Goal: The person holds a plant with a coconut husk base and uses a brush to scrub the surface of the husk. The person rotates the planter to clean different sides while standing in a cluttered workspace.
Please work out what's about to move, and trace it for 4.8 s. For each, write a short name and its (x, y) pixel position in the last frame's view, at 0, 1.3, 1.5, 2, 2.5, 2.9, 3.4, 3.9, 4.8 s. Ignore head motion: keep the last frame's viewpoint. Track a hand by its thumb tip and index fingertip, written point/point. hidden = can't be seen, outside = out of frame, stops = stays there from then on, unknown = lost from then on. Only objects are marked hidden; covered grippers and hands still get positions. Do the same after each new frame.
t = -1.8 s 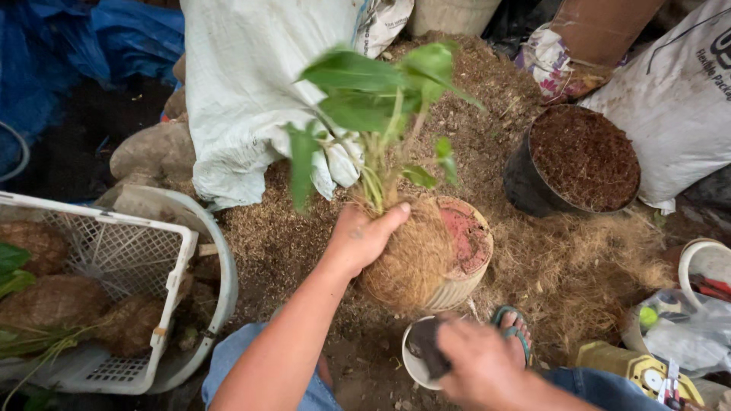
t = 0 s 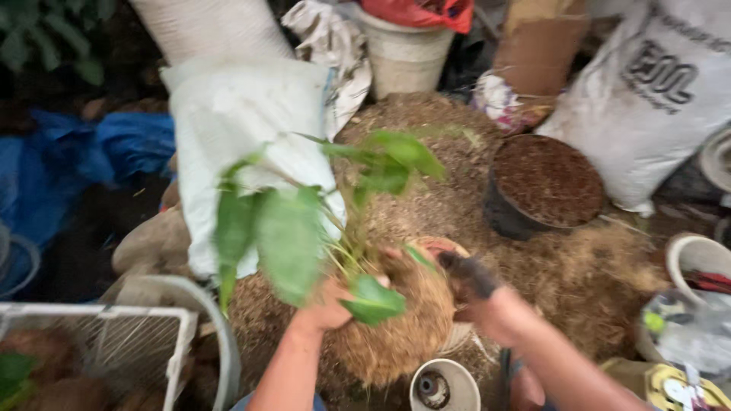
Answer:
leafy plant with coconut husk ball: (391, 308) (440, 299) (448, 309) (452, 318) (443, 301) (446, 309) (460, 290) (459, 293) (435, 274)
left hand: (381, 291)/(386, 261) (385, 264)/(422, 265) (392, 273)/(410, 276) (407, 270)/(409, 277) (378, 257)/(412, 258) (389, 267)/(399, 263) (408, 264)/(417, 244) (436, 308)/(409, 244) (370, 266)/(391, 242)
right hand: (479, 275)/(449, 263) (508, 250)/(477, 253) (495, 263)/(473, 262) (478, 276)/(465, 267) (501, 262)/(473, 254) (486, 262)/(467, 263) (513, 267)/(471, 259) (531, 252)/(480, 253) (506, 256)/(475, 249)

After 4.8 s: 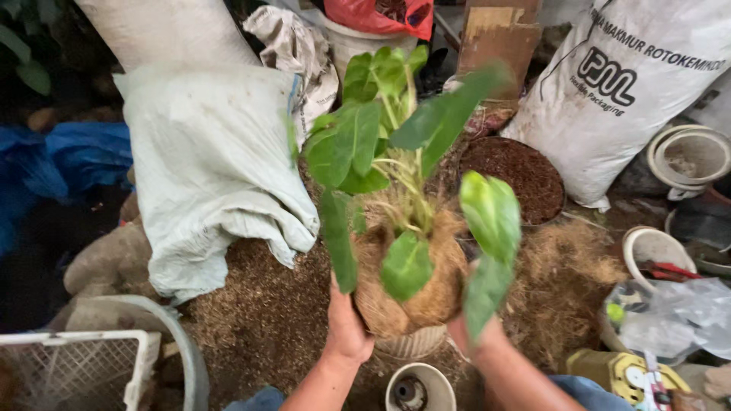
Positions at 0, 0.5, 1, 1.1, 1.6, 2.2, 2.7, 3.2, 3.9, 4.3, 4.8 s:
leafy plant with coconut husk ball: (409, 274) (417, 304) (422, 306) (421, 305) (416, 289) (434, 295) (433, 285) (422, 295) (412, 287) (421, 283) (443, 284)
left hand: (342, 269)/(365, 244) (363, 260)/(389, 242) (375, 271)/(392, 254) (364, 265)/(393, 254) (374, 281)/(362, 252) (390, 288)/(377, 270) (330, 257)/(365, 245) (370, 274)/(357, 252) (349, 249)/(390, 248) (360, 259)/(374, 246) (439, 332)/(379, 241)
right hand: (478, 254)/(449, 247) (458, 256)/(433, 260) (461, 249)/(438, 257) (467, 243)/(444, 247) (425, 289)/(441, 249) (492, 271)/(460, 253) (490, 263)/(451, 258) (489, 261)/(453, 262) (472, 252)/(449, 258) (471, 250)/(432, 246) (476, 250)/(441, 246)

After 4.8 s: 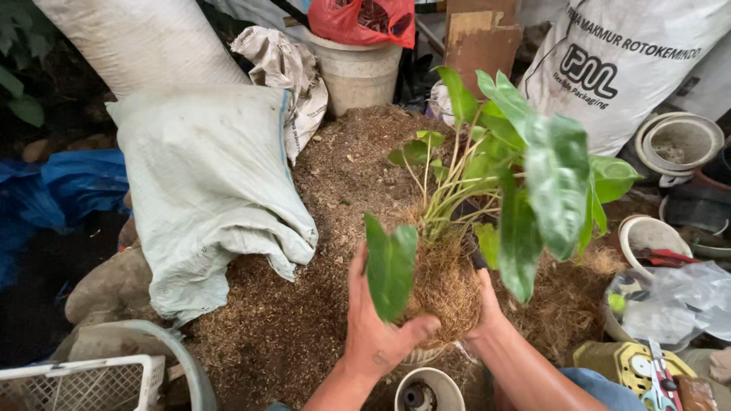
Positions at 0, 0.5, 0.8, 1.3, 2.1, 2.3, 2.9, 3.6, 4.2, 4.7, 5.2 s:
leafy plant with coconut husk ball: (439, 285) (419, 289) (405, 284) (400, 284) (404, 289) (408, 271) (396, 304) (412, 292) (413, 291) (402, 315) (346, 302)
left hand: (435, 332)/(373, 246) (359, 280)/(362, 247) (341, 264)/(378, 253) (335, 264)/(375, 252) (320, 256)/(365, 261) (323, 286)/(340, 255) (322, 267)/(361, 254) (368, 316)/(349, 250) (384, 310)/(357, 249) (380, 290)/(375, 275) (305, 278)/(321, 262)
right hand: (470, 250)/(436, 248) (471, 253)/(435, 251) (463, 257)/(440, 248) (412, 311)/(441, 245) (470, 261)/(427, 261) (469, 264)/(427, 248) (421, 302)/(438, 249) (474, 274)/(439, 239) (475, 281)/(433, 246) (430, 268)/(408, 257) (470, 247)/(457, 238)

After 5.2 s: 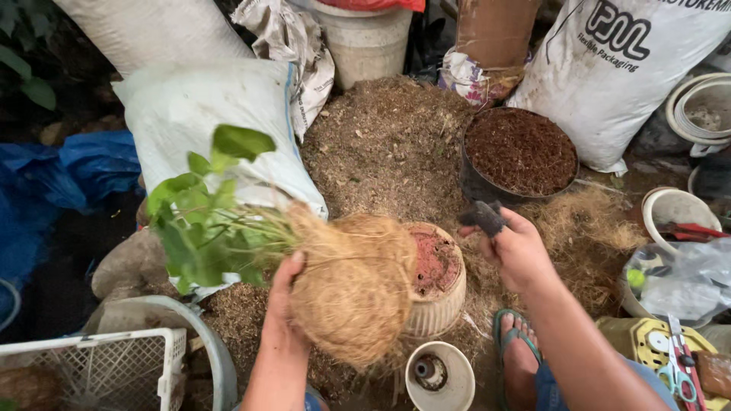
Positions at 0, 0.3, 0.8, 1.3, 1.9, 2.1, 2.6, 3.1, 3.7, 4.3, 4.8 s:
leafy plant with coconut husk ball: (348, 281) (346, 296) (372, 325) (364, 300) (370, 293) (373, 299) (344, 262) (344, 318) (329, 289) (330, 278) (338, 292)
left hand: (305, 259)/(322, 242) (294, 271)/(320, 246) (331, 300)/(368, 260) (326, 277)/(350, 249) (330, 276)/(342, 244) (332, 280)/(345, 247) (299, 255)/(308, 232) (310, 295)/(305, 258) (302, 285)/(292, 242) (303, 268)/(298, 237) (310, 278)/(308, 246)
right hand: (474, 221)/(462, 212) (434, 276)/(407, 271) (512, 211)/(509, 206) (597, 223)/(597, 214) (653, 225)/(662, 206) (619, 211)/(624, 190) (400, 346)/(389, 328) (391, 227)/(380, 220) (435, 363)/(414, 345) (378, 386)/(381, 378) (366, 248)/(358, 235)

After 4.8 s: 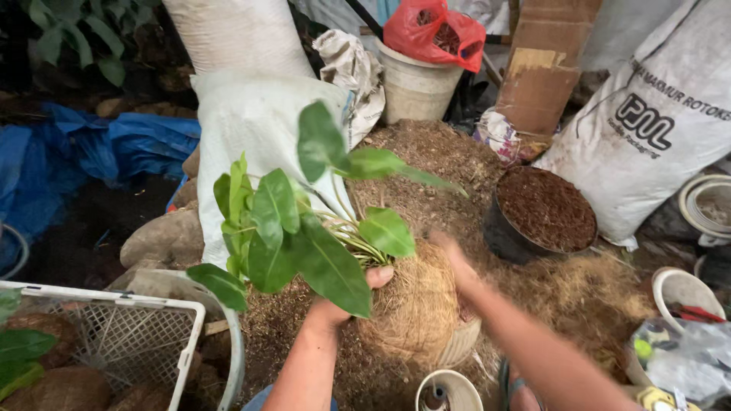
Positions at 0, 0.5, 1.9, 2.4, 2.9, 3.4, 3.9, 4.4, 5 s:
leafy plant with coconut husk ball: (409, 295) (406, 303) (404, 283) (417, 309) (390, 289) (384, 289) (404, 320) (384, 298) (391, 299)
left hand: (388, 275)/(386, 248) (386, 268)/(383, 255) (384, 248)/(378, 232) (384, 268)/(384, 245) (361, 265)/(368, 238) (352, 263)/(371, 233) (373, 288)/(369, 244) (353, 267)/(360, 236) (361, 268)/(375, 238)
right hand: (416, 266)/(410, 253) (458, 282)/(443, 259) (396, 379)/(387, 360) (428, 216)/(421, 213) (458, 385)/(441, 363) (403, 354)/(393, 339) (418, 241)/(410, 232) (442, 387)/(434, 373) (409, 386)/(396, 363)

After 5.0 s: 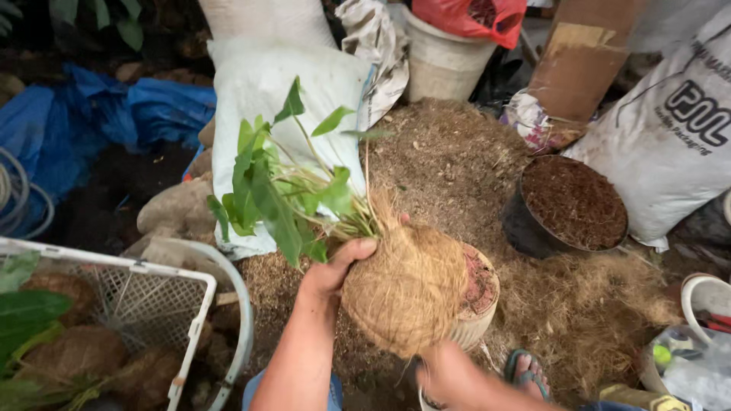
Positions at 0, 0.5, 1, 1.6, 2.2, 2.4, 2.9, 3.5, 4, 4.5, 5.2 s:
leafy plant with coconut husk ball: (402, 281) (413, 296) (405, 288) (410, 308) (442, 298) (446, 297) (426, 272) (430, 299) (427, 293) (410, 282) (398, 243)
left hand: (373, 248)/(388, 216) (396, 260)/(399, 221) (383, 269)/(382, 216) (379, 277)/(390, 238) (422, 293)/(431, 246) (422, 288)/(429, 246) (404, 249)/(399, 224) (422, 275)/(419, 243) (403, 261)/(421, 235) (402, 252)/(400, 224) (342, 220)/(378, 210)
right hand: (413, 366)/(401, 343) (454, 237)/(441, 220) (425, 360)/(404, 336) (433, 222)/(422, 220) (492, 245)/(482, 240) (500, 217)/(484, 217) (433, 342)/(426, 329) (451, 228)/(440, 221) (452, 279)/(427, 250) (459, 378)/(447, 355) (426, 376)/(416, 362)

